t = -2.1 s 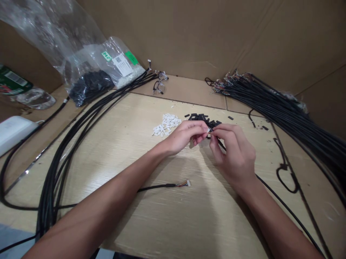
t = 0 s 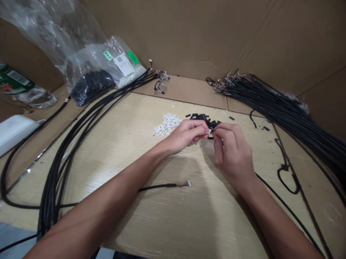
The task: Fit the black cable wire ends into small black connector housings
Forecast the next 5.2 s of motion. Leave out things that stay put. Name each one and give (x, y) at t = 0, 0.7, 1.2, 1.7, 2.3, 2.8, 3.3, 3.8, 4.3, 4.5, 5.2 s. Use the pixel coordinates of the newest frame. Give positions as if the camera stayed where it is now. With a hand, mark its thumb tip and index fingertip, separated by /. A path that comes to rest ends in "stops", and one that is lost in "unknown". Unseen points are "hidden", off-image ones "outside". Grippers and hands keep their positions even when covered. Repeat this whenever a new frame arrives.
black cable with exposed wire ends: (223, 145) (227, 149) (216, 133) (215, 133) (216, 135) (221, 149) (220, 149) (222, 148) (221, 147) (222, 147) (219, 150)
small white connector housing: (210, 131) (210, 129) (212, 129) (212, 129) (212, 125) (211, 124) (211, 125) (211, 127) (212, 126) (211, 127) (213, 131)
left hand: (210, 131)/(204, 138) (210, 131)/(206, 137) (214, 131)/(207, 138) (221, 133)/(210, 136) (220, 125)/(209, 131) (220, 124)/(209, 131) (220, 127)/(208, 132) (224, 132)/(210, 134) (217, 127)/(209, 133) (216, 128)/(209, 134) (217, 131)/(208, 137)
right hand: (216, 136)/(207, 134) (215, 134)/(214, 131) (213, 132)/(213, 133) (214, 131)/(215, 132) (213, 129)/(217, 131) (213, 132)/(215, 132) (213, 132)/(213, 133) (214, 128)/(216, 133) (216, 131)/(216, 134) (213, 130)/(216, 135) (209, 138)/(215, 141)

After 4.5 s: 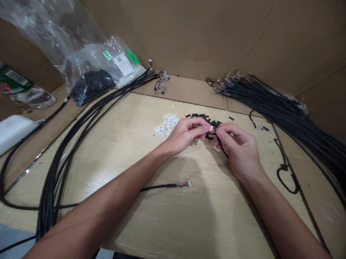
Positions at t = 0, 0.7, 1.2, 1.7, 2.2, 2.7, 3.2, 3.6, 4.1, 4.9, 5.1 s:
left hand: (216, 128)/(209, 134) (218, 131)/(208, 137) (219, 131)/(209, 138) (222, 130)/(207, 137) (222, 131)/(206, 138) (224, 127)/(208, 136) (225, 132)/(208, 137) (214, 137)/(207, 138) (214, 135)/(211, 135) (215, 132)/(211, 127) (215, 132)/(214, 128)
right hand: (213, 130)/(216, 135) (209, 138)/(215, 141) (208, 137)/(214, 140) (209, 134)/(214, 140) (208, 133)/(212, 138) (212, 134)/(217, 133) stops

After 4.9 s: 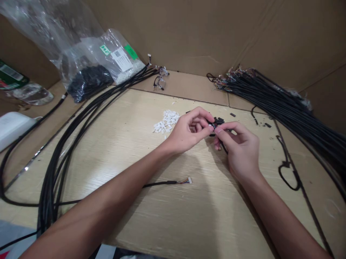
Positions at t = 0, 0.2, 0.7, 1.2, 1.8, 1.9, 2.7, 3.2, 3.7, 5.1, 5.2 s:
black cable with exposed wire ends: (223, 146) (223, 146) (223, 147) (223, 146) (223, 146) (223, 146) (224, 142) (222, 140) (221, 136) (232, 147) (230, 145)
small white connector housing: (210, 126) (211, 125) (211, 126) (213, 129) (213, 127) (213, 127) (215, 131) (214, 129) stops
left hand: (216, 129)/(212, 124) (216, 129)/(214, 125) (216, 127)/(214, 125) (215, 131)/(212, 129) (215, 130)/(211, 128) (215, 130)/(211, 128) (217, 132)/(213, 132) (216, 131)/(213, 130) (222, 128)/(212, 125) (218, 127)/(212, 135) (217, 127)/(211, 135)
right hand: (212, 128)/(217, 131) (211, 129)/(217, 131) (211, 127)/(217, 131) (212, 127)/(218, 131) (212, 127)/(218, 131) (212, 127)/(218, 131) (220, 127)/(221, 128) (215, 128)/(215, 130) (217, 126)/(216, 129) (220, 130)/(219, 132) (218, 129)/(218, 132)

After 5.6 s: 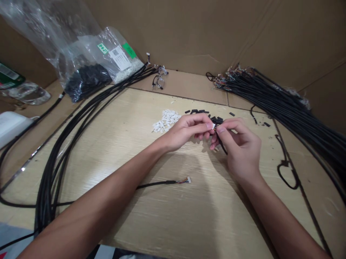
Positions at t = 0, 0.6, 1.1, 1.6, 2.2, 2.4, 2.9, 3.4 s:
black cable with exposed wire ends: (223, 146) (221, 146) (220, 146) (223, 146) (221, 137) (226, 136) stops
left hand: (218, 126)/(210, 133) (224, 126)/(213, 132) (224, 125)/(212, 131) (223, 125)/(212, 133) (224, 125)/(211, 133) (224, 126)/(211, 133) (225, 130)/(210, 132) (226, 128)/(210, 131)

